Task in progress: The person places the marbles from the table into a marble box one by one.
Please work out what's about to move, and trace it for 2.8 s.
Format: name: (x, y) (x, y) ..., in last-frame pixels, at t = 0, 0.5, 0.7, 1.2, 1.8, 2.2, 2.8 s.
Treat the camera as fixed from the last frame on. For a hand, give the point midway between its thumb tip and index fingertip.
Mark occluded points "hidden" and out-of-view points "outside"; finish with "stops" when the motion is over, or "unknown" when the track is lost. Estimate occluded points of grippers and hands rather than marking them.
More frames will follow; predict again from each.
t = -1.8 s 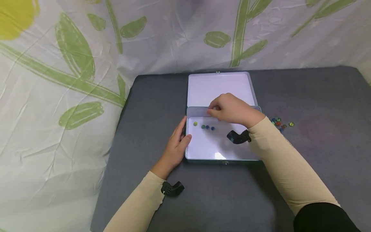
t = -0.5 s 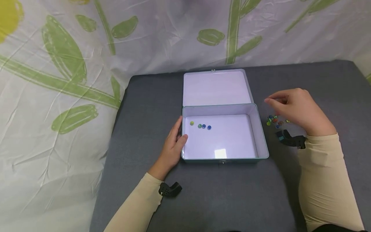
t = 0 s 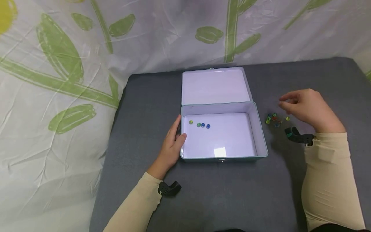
green glass marble: (274, 115) (274, 115) (274, 114) (274, 114) (274, 108) (260, 104) (231, 104)
right hand: (274, 103) (273, 111) (272, 113) (270, 114) (270, 109) (257, 106) (230, 107)

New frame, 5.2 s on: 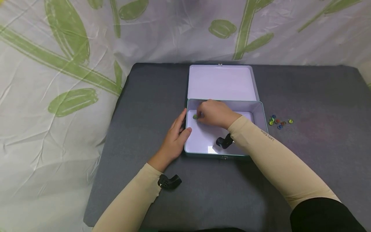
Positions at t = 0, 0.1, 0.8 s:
right hand: (196, 119) (195, 118) (195, 110)

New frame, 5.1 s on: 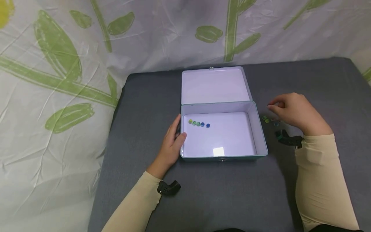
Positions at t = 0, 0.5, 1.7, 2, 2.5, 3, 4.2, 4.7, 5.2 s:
blue glass marble: (268, 106) (254, 101) (210, 107) (209, 111) (210, 117) (212, 124) stops
right hand: (264, 108) (251, 103) (208, 110) (208, 114) (207, 119) (211, 124) (206, 120) (206, 118) (212, 112)

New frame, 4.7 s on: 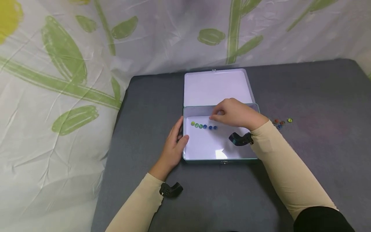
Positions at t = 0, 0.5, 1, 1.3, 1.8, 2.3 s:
right hand: (208, 119) (215, 114) (230, 111) (241, 108) (257, 106) (264, 111)

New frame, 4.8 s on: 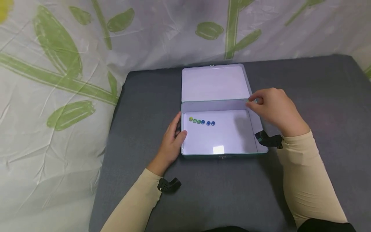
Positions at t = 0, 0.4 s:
green glass marble: (247, 103) (232, 104)
right hand: (244, 104) (230, 106)

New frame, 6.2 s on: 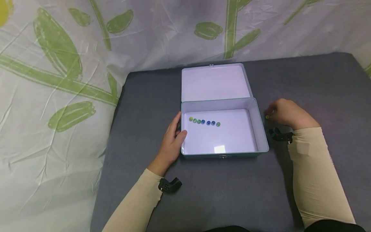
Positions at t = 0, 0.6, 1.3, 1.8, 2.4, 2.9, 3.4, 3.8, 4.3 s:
yellow-green glass marble: (267, 117) (271, 114) (260, 100) (243, 98) (226, 102) (223, 111) (222, 119) (222, 122) (223, 124)
right hand: (265, 116) (268, 114) (257, 102) (240, 101) (224, 104) (220, 113) (219, 120) (221, 123) (221, 125)

